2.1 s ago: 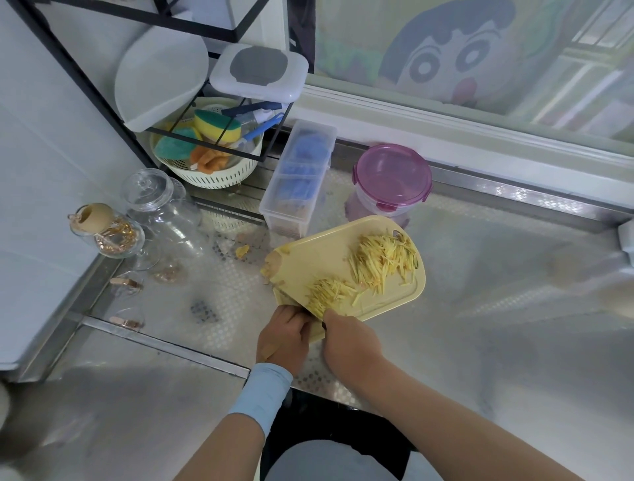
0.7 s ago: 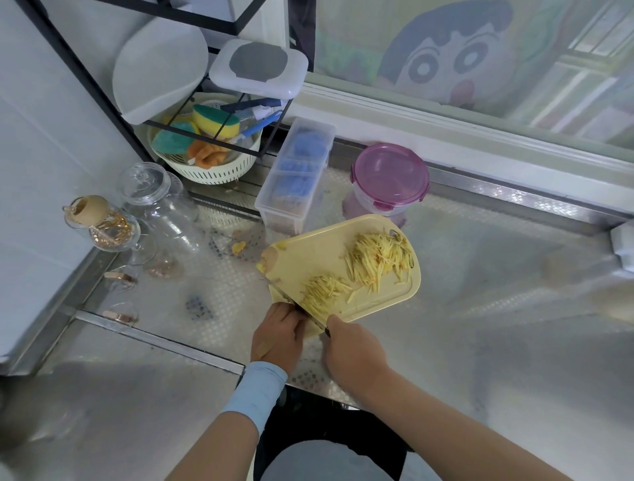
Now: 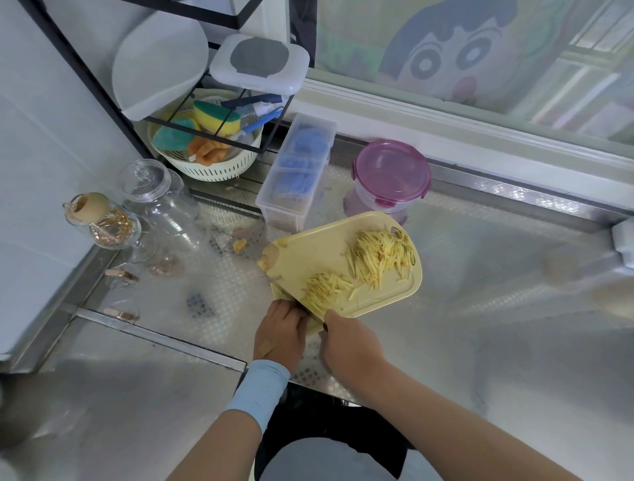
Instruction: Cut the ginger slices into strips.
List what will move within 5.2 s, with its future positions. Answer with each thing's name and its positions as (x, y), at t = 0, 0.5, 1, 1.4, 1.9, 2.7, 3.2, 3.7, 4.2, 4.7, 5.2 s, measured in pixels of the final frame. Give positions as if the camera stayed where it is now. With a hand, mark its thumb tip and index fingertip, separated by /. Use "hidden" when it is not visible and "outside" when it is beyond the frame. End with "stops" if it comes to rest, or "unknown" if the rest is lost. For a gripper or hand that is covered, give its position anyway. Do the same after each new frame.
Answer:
steel kitchen knife: (300, 304) (302, 307) (300, 307) (297, 305) (296, 305) (300, 307) (318, 275) (348, 257) (349, 257) (338, 271) (326, 265)
yellow cutting board: (343, 269) (343, 269) (343, 269) (343, 269) (343, 269) (343, 269) (343, 269) (343, 269) (339, 274) (328, 281) (331, 282)
small pile of ginger strips: (326, 290) (326, 290) (326, 290) (326, 290) (326, 290) (326, 290) (346, 284) (371, 263) (374, 261) (355, 269) (355, 269)
left hand: (301, 317)/(303, 319) (300, 318)/(303, 321) (298, 320)/(301, 322) (299, 319)/(302, 324) (299, 318)/(302, 325) (298, 318)/(301, 322) (283, 293)/(290, 290) (294, 301)/(298, 287) (296, 321)/(309, 283) (276, 326)/(289, 296) (259, 276)/(268, 260)
right hand: (332, 333)/(331, 331) (333, 336)/(334, 333) (331, 336)/(334, 335) (329, 331)/(325, 326) (330, 332)/(327, 329) (333, 333)/(332, 331) (335, 303)/(342, 322) (352, 282)/(352, 299) (358, 279)/(360, 298) (347, 299)/(349, 319) (340, 290)/(343, 308)

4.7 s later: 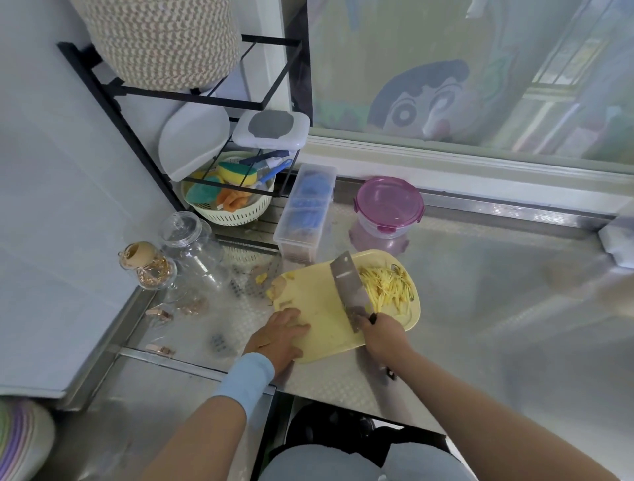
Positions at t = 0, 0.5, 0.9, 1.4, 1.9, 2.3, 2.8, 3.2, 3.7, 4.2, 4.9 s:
steel kitchen knife: (352, 292) (341, 287) (338, 283) (321, 287) (325, 285) (325, 283) (326, 287) (326, 296) (329, 291) (332, 294) (319, 307)
ginger slices: (276, 288) (278, 283) (275, 283) (283, 294) (308, 316) (308, 316) (308, 316) (308, 316) (308, 313) stops
left hand: (300, 348)/(310, 320) (282, 302)/(289, 288) (283, 290)/(281, 279) (300, 297)/(296, 291) (279, 289)/(283, 279) (279, 278)/(281, 272) (282, 280)/(283, 276) (296, 326)/(291, 321) (309, 302)/(311, 303) (317, 310)/(316, 315) (315, 312)/(313, 318)
right hand: (363, 317)/(367, 335) (355, 309)/(360, 325) (354, 303)/(360, 321) (343, 303)/(352, 320) (349, 303)/(360, 318) (349, 302)/(361, 316) (349, 302)/(361, 317) (350, 316)/(364, 329) (354, 309)/(367, 323) (357, 310)/(369, 322) (366, 336)/(347, 318)

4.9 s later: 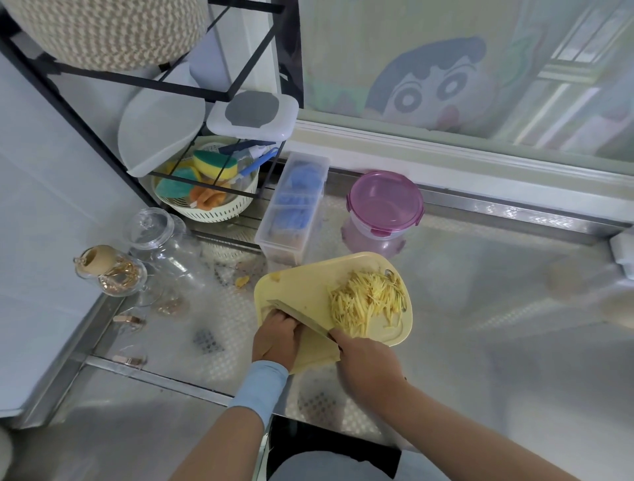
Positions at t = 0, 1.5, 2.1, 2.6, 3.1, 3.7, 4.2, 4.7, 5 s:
steel kitchen knife: (302, 319) (291, 314) (296, 317) (292, 315) stops
right hand: (351, 354)/(333, 333) (342, 352)/(327, 336) (342, 356)/(330, 342) (341, 355)/(329, 344) (340, 353)/(328, 341) stops

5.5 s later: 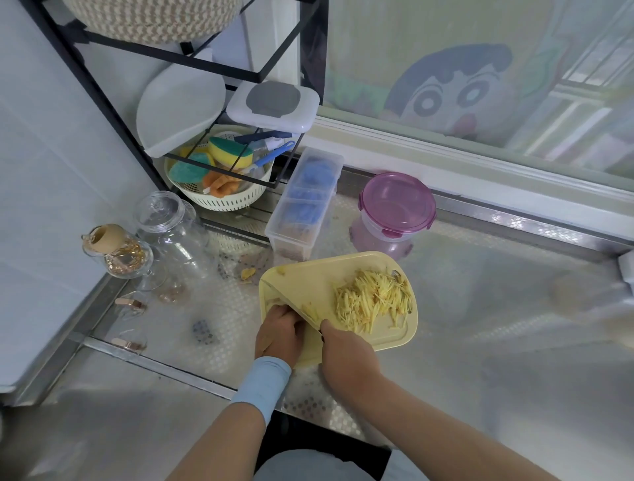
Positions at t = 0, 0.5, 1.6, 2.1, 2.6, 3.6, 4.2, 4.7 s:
steel kitchen knife: (295, 307) (295, 308) (297, 310) (298, 310) (314, 304) (323, 293) (309, 298) (306, 301)
ginger slices: hidden hidden hidden hidden hidden (299, 328) (314, 313) (310, 313)
left hand: (298, 323)/(303, 326) (298, 326)/(302, 326) (297, 328)/(302, 328) (297, 328)/(302, 329) (307, 318)/(310, 322) (295, 325)/(296, 312) (315, 314)/(319, 309) (313, 321)/(318, 318)
right hand: (340, 350)/(330, 343) (340, 353)/(331, 345) (340, 356)/(333, 347) (341, 354)/(334, 347) (344, 335)/(344, 342) (344, 325)/(341, 331) (336, 326)/(329, 319) (341, 334)/(332, 324)

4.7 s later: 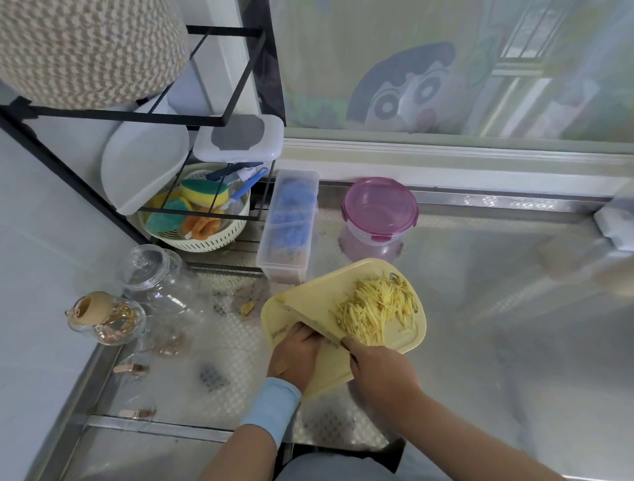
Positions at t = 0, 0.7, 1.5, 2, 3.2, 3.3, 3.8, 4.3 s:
right hand: (355, 351)/(344, 342) (353, 348)/(343, 342) (359, 352)/(351, 349) (360, 353)/(350, 349) (354, 348)/(344, 343) (360, 353)/(349, 346) (364, 357)/(355, 352) (366, 355)/(356, 351)

